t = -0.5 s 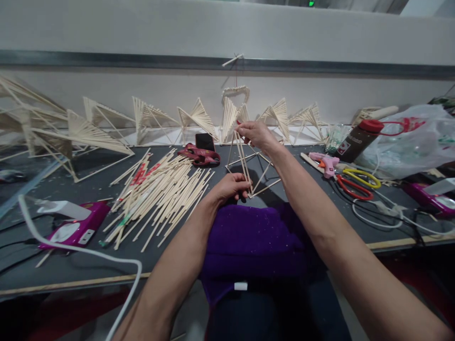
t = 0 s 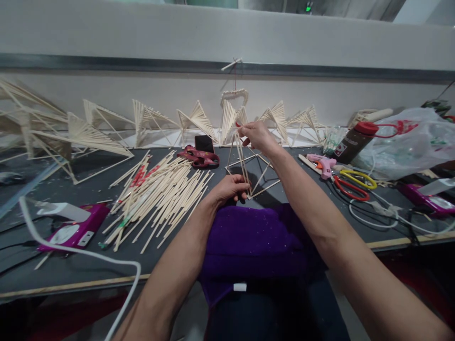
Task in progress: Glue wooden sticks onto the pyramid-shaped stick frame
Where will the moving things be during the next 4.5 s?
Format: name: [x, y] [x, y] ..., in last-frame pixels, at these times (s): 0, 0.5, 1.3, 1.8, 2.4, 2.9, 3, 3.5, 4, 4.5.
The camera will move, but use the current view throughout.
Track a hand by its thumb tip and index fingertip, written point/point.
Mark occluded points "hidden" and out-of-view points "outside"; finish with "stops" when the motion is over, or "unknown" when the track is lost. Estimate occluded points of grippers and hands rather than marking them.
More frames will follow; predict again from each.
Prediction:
pyramid-shaped stick frame: [250, 169] [256, 168] [257, 166] [259, 165] [257, 164] [259, 168] [261, 168] [259, 173] stops
left hand: [250, 188]/[251, 188] [252, 186]/[253, 184] [248, 186]/[246, 186] [246, 183]/[244, 183] [245, 183]/[242, 181] [244, 185]/[242, 182] [244, 186]/[242, 184] [241, 185]/[238, 187] [237, 185]/[236, 187] [236, 185]/[236, 187]
right hand: [240, 130]/[238, 136] [296, 125]/[287, 129] [279, 172]/[278, 172] [287, 175]/[284, 174] [280, 172]/[278, 173] [280, 180]/[282, 181] [282, 183]/[284, 183] [266, 145]/[265, 148] [240, 157]/[236, 159] [249, 155]/[246, 156]

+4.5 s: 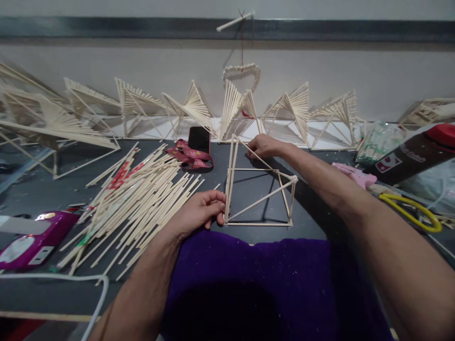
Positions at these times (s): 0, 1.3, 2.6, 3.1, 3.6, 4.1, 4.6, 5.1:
left hand: [228, 206]/[228, 205] [229, 208]/[230, 206] [238, 201]/[232, 204] [235, 209]/[231, 207] [231, 218]/[232, 206] [230, 206]/[231, 201] stops
right hand: [254, 157]/[250, 158] [268, 157]/[266, 159] outside outside [303, 181]/[302, 177] [251, 136]/[249, 132] [236, 135]/[232, 131] [237, 134]/[233, 132]

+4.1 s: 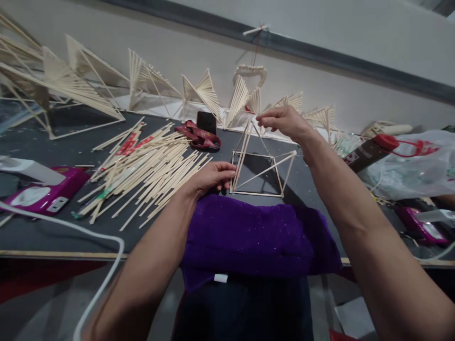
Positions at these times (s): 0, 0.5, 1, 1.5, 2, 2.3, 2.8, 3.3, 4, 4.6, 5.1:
left hand: [238, 175]/[238, 173] [237, 174]/[239, 174] [237, 176]/[238, 175] [240, 179]/[239, 176] [239, 178]/[240, 176] [240, 176]/[242, 174] [240, 188]/[239, 181] [239, 188]/[238, 183] [216, 147]/[216, 150] [213, 253]/[224, 242] [159, 184]/[157, 186]
right hand: [261, 122]/[258, 120] [251, 119]/[246, 117] [252, 118]/[247, 117] [283, 156]/[282, 155] [278, 180]/[282, 183] [281, 177]/[284, 181] [281, 177]/[284, 180] [282, 176]/[285, 180] [257, 192]/[256, 195] [223, 221]/[220, 217] [223, 221]/[220, 217]

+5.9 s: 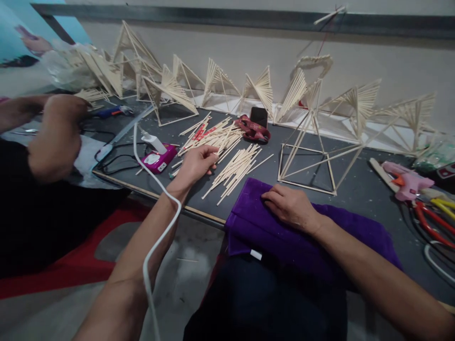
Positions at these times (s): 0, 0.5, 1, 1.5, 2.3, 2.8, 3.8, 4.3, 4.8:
left hand: [218, 158]/[220, 152] [230, 177]/[231, 175] [223, 169]/[224, 163] [223, 175]/[215, 172] [222, 177]/[223, 175] [202, 154]/[205, 150] [199, 148]/[199, 143] [191, 141]/[189, 136] [202, 169]/[193, 164]

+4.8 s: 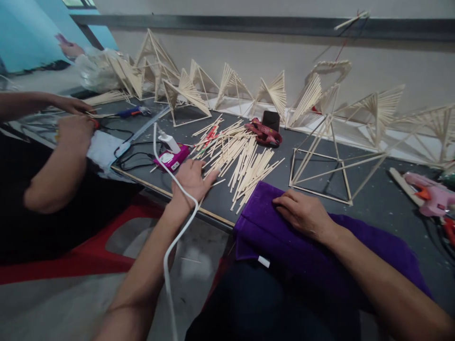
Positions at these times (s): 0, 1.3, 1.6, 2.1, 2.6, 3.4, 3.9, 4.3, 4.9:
red lanyard: [264, 134] [264, 134] [268, 134] [267, 134] [281, 124] [285, 132] stops
bunch of wooden sticks: hidden hidden hidden hidden hidden [258, 136] [239, 118] [219, 91] [231, 120]
left hand: [213, 170]/[204, 164] [231, 164]/[229, 164] [254, 135]/[258, 132] [260, 128]/[257, 126] [280, 114]/[279, 117] [260, 142]/[256, 134] [246, 119]/[242, 123] [228, 87]/[228, 80] [240, 123]/[241, 118]

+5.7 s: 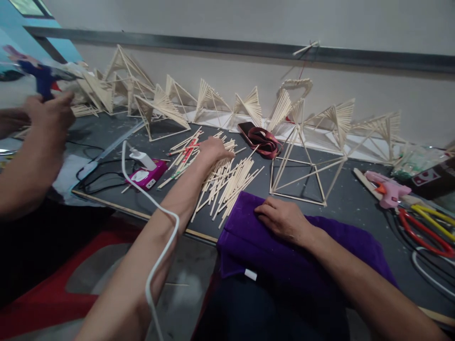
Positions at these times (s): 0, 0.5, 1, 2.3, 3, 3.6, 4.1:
bunch of wooden sticks: [219, 148] [228, 142] hidden [192, 140] [193, 151] hidden hidden
right hand: [261, 216]/[256, 212] [261, 216]/[256, 212] [261, 216]/[257, 213] [235, 193]/[238, 195] [244, 199]/[245, 199] stops

